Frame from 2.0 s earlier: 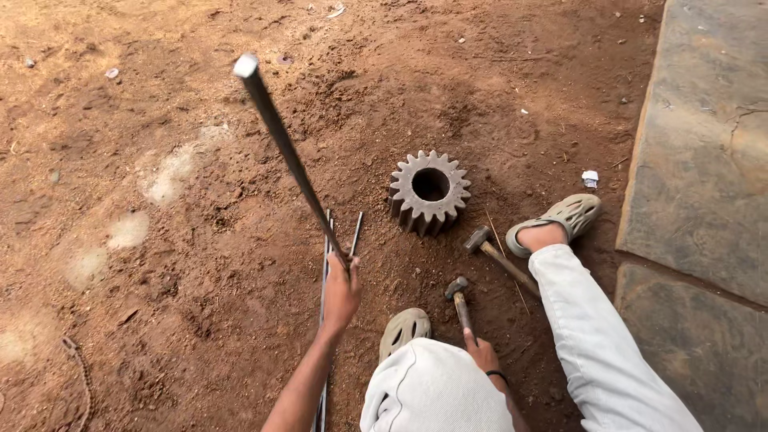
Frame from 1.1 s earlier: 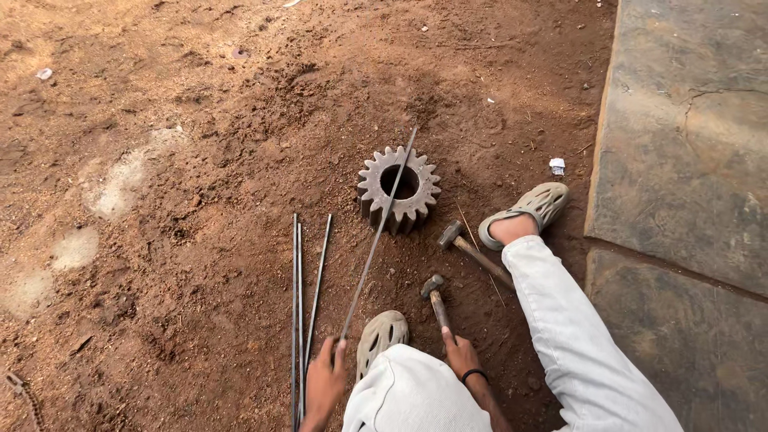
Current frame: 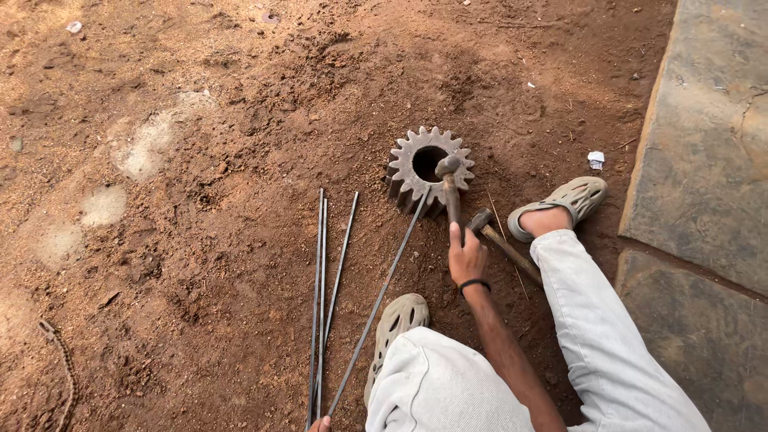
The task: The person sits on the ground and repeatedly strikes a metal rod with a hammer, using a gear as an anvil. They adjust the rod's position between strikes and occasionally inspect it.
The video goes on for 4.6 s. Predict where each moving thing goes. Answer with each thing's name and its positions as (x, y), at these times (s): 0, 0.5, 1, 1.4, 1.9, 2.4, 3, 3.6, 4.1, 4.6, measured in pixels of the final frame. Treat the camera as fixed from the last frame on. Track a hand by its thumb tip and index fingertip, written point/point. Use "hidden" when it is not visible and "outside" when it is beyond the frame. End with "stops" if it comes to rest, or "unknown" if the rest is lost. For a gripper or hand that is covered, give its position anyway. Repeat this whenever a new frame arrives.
long square metal rod: (380, 298) (383, 298) (381, 295) (380, 292) (384, 295) (442, 158) (509, 118) (525, 103) (535, 91) (527, 103)
wooden-handled hammer: (452, 200) (449, 198) (453, 194) (444, 184) (451, 193) (472, 291) (475, 288) (476, 288) (481, 288) (475, 298)
left hand: (338, 383)/(339, 392) (340, 386)/(339, 397) (333, 395)/(331, 404) (330, 384)/(328, 394) (333, 388)/(330, 391) (401, 259)/(405, 259) (509, 170)/(529, 168) (539, 144)/(555, 148) (551, 134)/(559, 140) (544, 147)/(555, 150)
right hand: (459, 233)/(457, 250) (449, 220)/(457, 237) (457, 215)/(460, 241) (446, 202)/(453, 222) (460, 206)/(463, 227) (528, 189)/(524, 215) (536, 174)/(533, 204) (538, 173)/(535, 204) (540, 179)/(536, 212) (479, 307)/(474, 333)

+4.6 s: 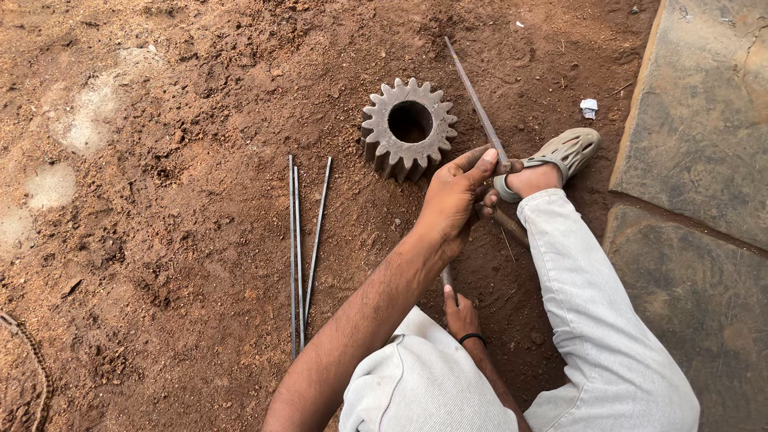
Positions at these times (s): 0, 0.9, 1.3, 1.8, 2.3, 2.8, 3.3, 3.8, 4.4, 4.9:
long square metal rod: (475, 104) (442, 129) (434, 147) (431, 154) (432, 136) (462, 137) (466, 135) (469, 132) (470, 127) (463, 133)
wooden-handled hammer: (446, 275) (443, 266) (443, 252) (464, 148) (441, 268) (447, 274) stops
left hand: (491, 151)/(505, 150) (428, 211)/(440, 214) (396, 253)/(401, 266) (397, 258)/(400, 277) (411, 229)/(420, 238) (460, 173)/(485, 171) (468, 171)/(492, 169) (472, 163)/(488, 163) (477, 164)/(499, 164) (470, 173)/(485, 172)
right hand: (449, 284)/(446, 307) (446, 279)/(445, 305) (449, 272)/(446, 295) (457, 174)/(460, 187) (493, 172)/(495, 194) (496, 175)/(497, 198) stops

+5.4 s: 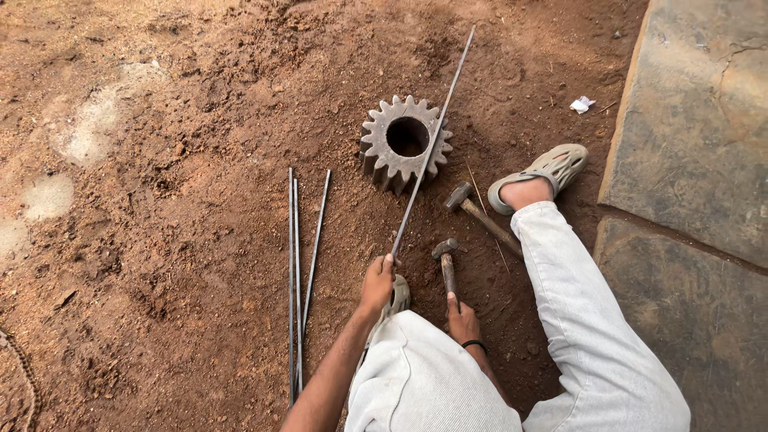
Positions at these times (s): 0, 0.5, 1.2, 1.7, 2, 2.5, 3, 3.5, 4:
long square metal rod: (433, 144) (436, 144) (440, 136) (441, 132) (443, 133) (445, 132) (443, 132) (441, 134) (479, 122)
wooden-handled hammer: (449, 274) (457, 166) (475, 158) (451, 158) (452, 178) (477, 155) (465, 167) (452, 275) (449, 274)
left hand: (389, 252)/(401, 265) (395, 252)/(395, 266) (400, 242)/(401, 259) (404, 235)/(406, 250) (404, 235)/(405, 247) (383, 236)/(379, 228) (386, 235)/(384, 239) (418, 225)/(427, 227) (489, 168)/(503, 163)
right hand: (494, 189)/(492, 214) (455, 194)/(455, 203) (472, 185)/(465, 204) (449, 184)/(455, 198) (454, 201)/(456, 220) (477, 190)/(469, 212) (457, 198)/(459, 207) (456, 289)/(457, 305) (450, 294)/(456, 308)

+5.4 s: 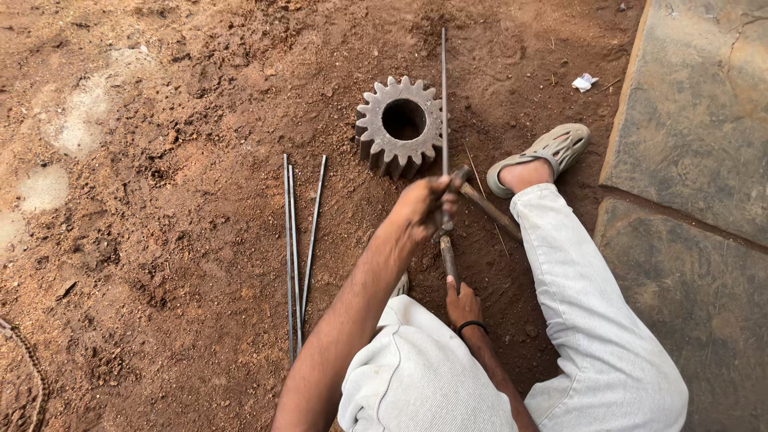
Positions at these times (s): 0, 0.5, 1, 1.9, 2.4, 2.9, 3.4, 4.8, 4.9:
long square metal rod: (444, 120) (438, 114) (434, 121) (427, 140) (459, 128) (465, 114) (459, 121) (433, 121) (432, 122)
wooden-handled hammer: (448, 257) (454, 218) (467, 131) (465, 212) (463, 262) (462, 261) (462, 261) (455, 134) (460, 136)
left hand: (442, 177)/(457, 182) (398, 223)/(399, 236) (395, 231)/(398, 244) (393, 246)/(398, 255) (459, 170)/(484, 170) (471, 154)/(498, 153) (468, 166)/(489, 159) (399, 233)/(402, 248) (397, 236)/(400, 252)
right hand: (450, 279)/(453, 296) (461, 247)/(455, 267) (460, 164)/(459, 178) (465, 204)/(464, 222) (494, 156)/(497, 177) (495, 159)/(496, 180) (472, 241)/(470, 263) (449, 167)/(454, 178) (450, 165)/(455, 174)

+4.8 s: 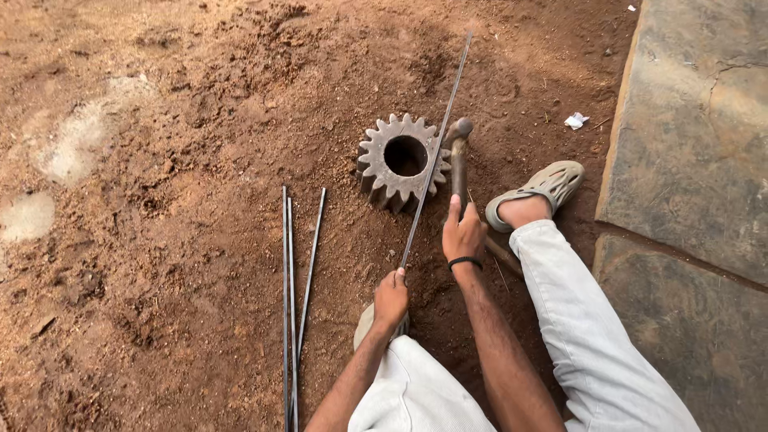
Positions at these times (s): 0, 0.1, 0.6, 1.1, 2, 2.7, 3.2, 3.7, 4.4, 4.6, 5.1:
long square metal rod: (436, 156) (434, 157) (435, 173) (476, 154) (479, 151) (478, 151) (476, 149) (472, 149) (474, 146) (471, 146) (440, 159)
wooden-handled hammer: (458, 170) (463, 172) (451, 296) (451, 302) (452, 304) (454, 309) (454, 308) (452, 304) (453, 306) (453, 305) (449, 294)
left hand: (400, 267)/(403, 283) (399, 271)/(402, 287) (419, 267)/(436, 270) (483, 194)/(506, 197) (491, 193)/(503, 190) (491, 192)/(502, 195) (489, 192)/(501, 189) (481, 193)/(499, 187) (487, 190)/(502, 184) (483, 189)/(495, 187) (424, 259)/(429, 259)
right hand: (453, 203)/(456, 214) (454, 201)/(457, 209) (483, 219)/(483, 241) (497, 196)/(498, 219) (500, 195)/(501, 217) (501, 197)/(501, 219) (453, 312)/(453, 330) (452, 318)/(451, 333) stops

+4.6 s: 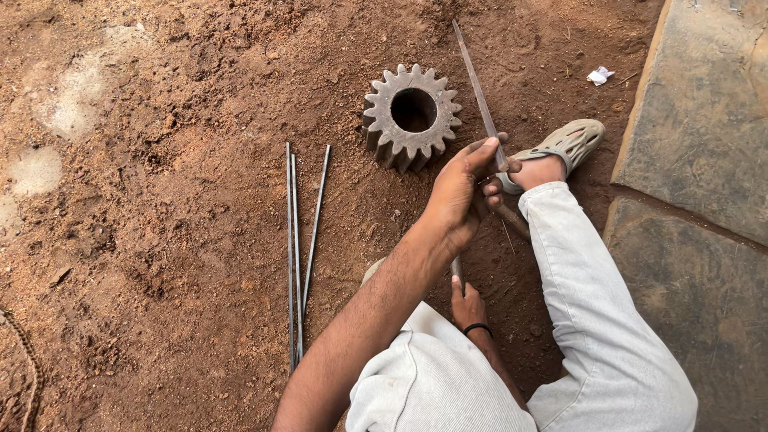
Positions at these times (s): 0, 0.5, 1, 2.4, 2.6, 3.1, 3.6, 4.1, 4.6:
long square metal rod: (479, 94) (447, 114) (451, 80) (463, 109) (492, 100) (490, 99) (489, 96) stops
wooden-handled hammer: (456, 266) (453, 255) (476, 169) (445, 257) (446, 264) stops
left hand: (489, 141)/(503, 140) (428, 218)/(432, 218) (425, 176)/(427, 189) (453, 169)/(475, 165) (493, 149)/(517, 143) (501, 150)/(521, 143) (502, 146)/(523, 141) (483, 144)/(509, 147) (491, 136)/(514, 141)
right hand: (456, 278)/(453, 295) (455, 276)/(454, 298) (472, 203)/(469, 212) (449, 277)/(451, 294) stops

